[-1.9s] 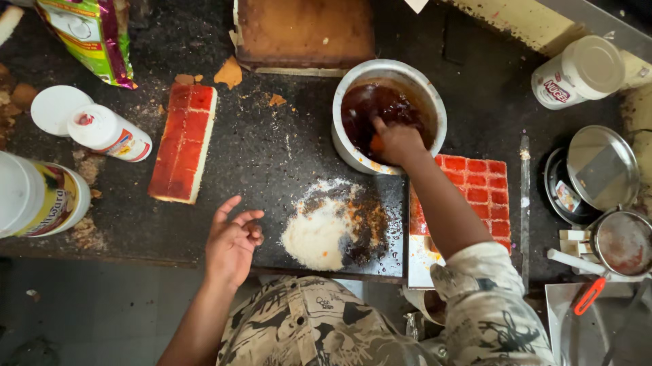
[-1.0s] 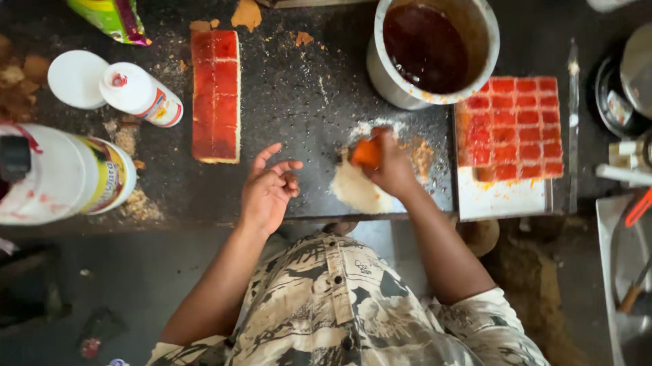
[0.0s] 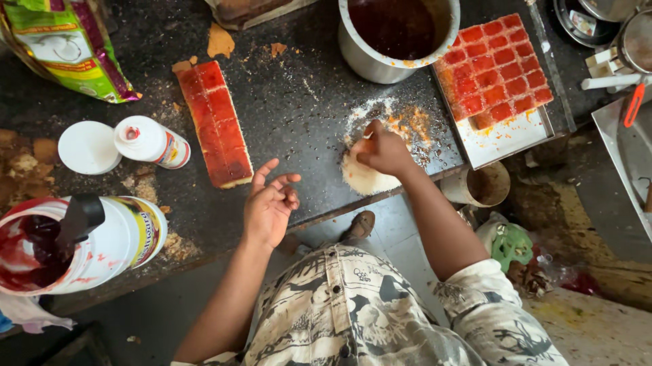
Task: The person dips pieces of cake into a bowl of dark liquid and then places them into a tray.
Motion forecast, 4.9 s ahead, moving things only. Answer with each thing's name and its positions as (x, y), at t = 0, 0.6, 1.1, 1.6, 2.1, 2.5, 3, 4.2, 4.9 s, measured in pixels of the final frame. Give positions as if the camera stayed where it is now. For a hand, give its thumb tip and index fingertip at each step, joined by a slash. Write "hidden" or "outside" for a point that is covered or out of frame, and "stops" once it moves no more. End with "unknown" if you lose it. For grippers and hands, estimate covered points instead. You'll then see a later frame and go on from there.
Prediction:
red-topped cake piece: (361, 149) (358, 151) (451, 131) (485, 143) (478, 136) (487, 123) stops
red-topped cake piece: (236, 166) (236, 166) (236, 166) (236, 166) (236, 166) (236, 166) (260, 162) (402, 25) (408, 31)
left hand: (280, 193)/(276, 162) (284, 191)/(279, 160) (305, 180)/(301, 149) (375, 150)/(369, 123) (365, 154)/(360, 128) (264, 176)/(251, 157) (220, 222)/(208, 206) (316, 189)/(293, 169) (313, 188)/(291, 168)
right hand: (362, 160)/(369, 138) (354, 157)/(358, 138) (446, 143)/(462, 117) (482, 152)/(504, 134) (470, 145)/(472, 139) (381, 144)/(400, 118) (275, 177)/(267, 128) (404, 49)/(389, 3) (415, 17)/outside

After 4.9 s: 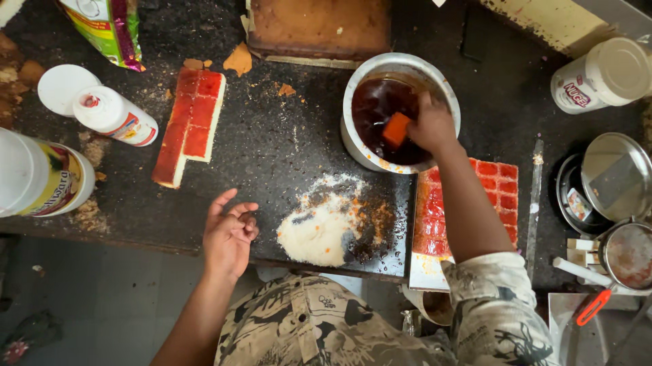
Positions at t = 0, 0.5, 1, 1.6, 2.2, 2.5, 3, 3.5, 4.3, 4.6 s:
red-topped cake piece: (396, 129) (407, 122) (401, 118) (425, 95) (399, 123) (338, 207) (342, 199) (328, 200) (406, 245) (462, 266)
left hand: (240, 221)/(231, 193) (237, 225)/(230, 194) (237, 226)/(232, 195) (221, 213)/(219, 186) (194, 206)/(198, 181) (204, 203)/(210, 177) (212, 193)/(218, 171) (209, 200)/(214, 173) (235, 202)/(245, 175) (286, 211)/(295, 184)
right hand: (408, 122)/(417, 91) (403, 126)/(418, 81) (396, 134)/(412, 95) (428, 98)/(434, 82) (400, 129)/(411, 112) (333, 217)/(354, 191) (331, 214)/(361, 187) (328, 204)/(351, 186) (406, 255)/(431, 239) (444, 266)/(495, 277)

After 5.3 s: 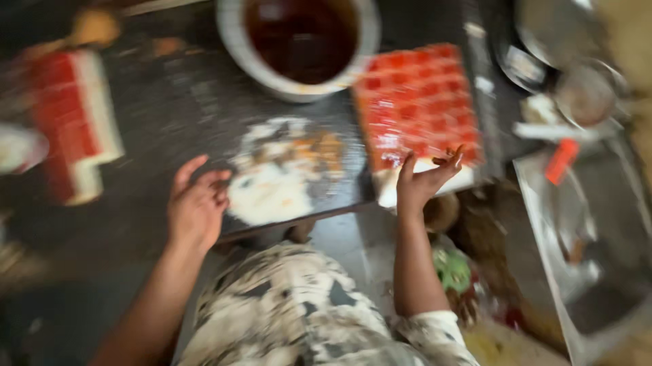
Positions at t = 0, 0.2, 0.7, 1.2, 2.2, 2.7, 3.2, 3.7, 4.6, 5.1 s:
red-topped cake piece: (94, 142) (94, 142) (103, 155) (286, 38) (310, 64) (310, 60) (315, 33) (334, 30) (261, 164) (271, 158)
left hand: (207, 187)/(201, 161) (146, 201)/(133, 185) (84, 259)/(75, 244) (214, 227)/(195, 197) (216, 205)/(192, 192) (218, 206)/(192, 188) (215, 208)/(190, 188) (226, 211)/(207, 188) (215, 223)/(204, 191) (213, 218)/(201, 188)
right hand: (413, 154)/(467, 147) (244, 193)/(250, 145) (157, 169)/(141, 108) (299, 51)/(309, 15) (317, 59)/(318, 8) (315, 57)/(316, 11) (330, 36)/(324, 5) (354, 25)/(350, 12) (282, 167)/(296, 147) (282, 165)/(308, 140)

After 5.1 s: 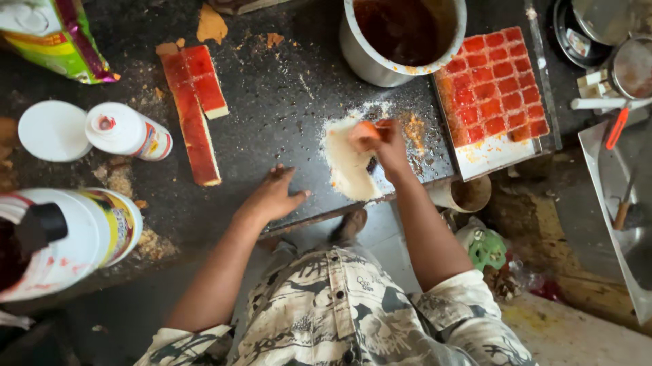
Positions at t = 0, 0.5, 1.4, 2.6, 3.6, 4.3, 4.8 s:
red-topped cake piece: (366, 135) (372, 146) (515, 151) (538, 147) stops
red-topped cake piece: (211, 97) (211, 97) (211, 97) (211, 97) (239, 91) (415, 31) (402, 32)
left hand: (306, 192)/(290, 165) (306, 187)/(285, 162) (343, 153)/(328, 127) (303, 192)/(290, 167) (242, 240)/(226, 214) (332, 188)/(309, 158) (339, 201)/(304, 180)
right hand: (363, 145)/(385, 123) (372, 136)/(387, 117) (469, 162)/(510, 159) (391, 176)/(395, 174) (251, 114)/(260, 52) (407, 45)/outside (403, 33)/outside

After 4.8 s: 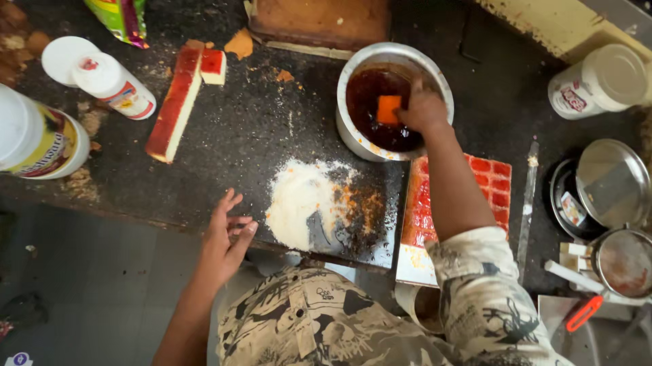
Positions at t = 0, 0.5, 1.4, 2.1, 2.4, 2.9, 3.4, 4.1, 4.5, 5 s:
red-topped cake piece: (389, 110) (395, 116) (404, 90) (297, 168) (300, 163) (298, 168) (300, 178) (436, 256) (436, 250) (433, 251)
left hand: (253, 225)/(230, 191) (248, 214)/(223, 176) (241, 203)/(225, 163) (205, 196)/(191, 153) (203, 194)/(196, 151) (201, 188)/(198, 150) (208, 201)/(211, 161) (306, 257)/(327, 210) (292, 247)/(309, 200) (289, 243)/(306, 196)
right hand: (396, 113)/(422, 72) (399, 123)/(414, 87) (421, 91)/(420, 74) (307, 172)/(321, 160) (304, 181)/(326, 155) (304, 173)/(328, 157) (296, 184)/(326, 162) (412, 261)/(454, 267) (406, 244)/(449, 263) (431, 250)/(455, 271)

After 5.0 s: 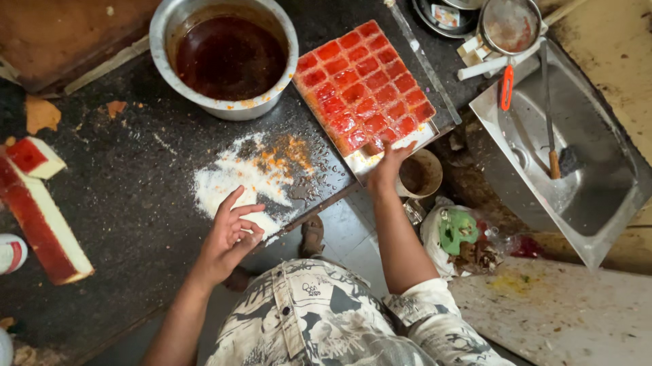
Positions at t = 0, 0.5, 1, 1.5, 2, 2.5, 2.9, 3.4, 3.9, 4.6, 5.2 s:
red-topped cake piece: (385, 139) (365, 154) stops
red-topped cake piece: (35, 158) (35, 158) (8, 141) (209, 53) (219, 75) (225, 72) (238, 71) (247, 67) (237, 76) (251, 54) (225, 193)
left hand: (257, 234)/(241, 186) (205, 244)/(180, 214) (117, 309)/(113, 284) (149, 269)/(144, 245) (181, 256)/(169, 234) (181, 253)/(168, 233) (181, 255)/(166, 235) (195, 254)/(169, 232) (194, 247)/(172, 226) (191, 239)/(181, 218) (145, 274)/(143, 252)
right hand: (385, 139)/(416, 139) (247, 172)/(249, 141) (54, 154)/(39, 111) (231, 65)/(223, 19) (224, 84)/(207, 37) (239, 73)/(216, 27) (248, 65)/(236, 23) (254, 49)/(247, 13) (250, 76)/(230, 47) (267, 31)/(267, 27) (242, 189)/(247, 167)

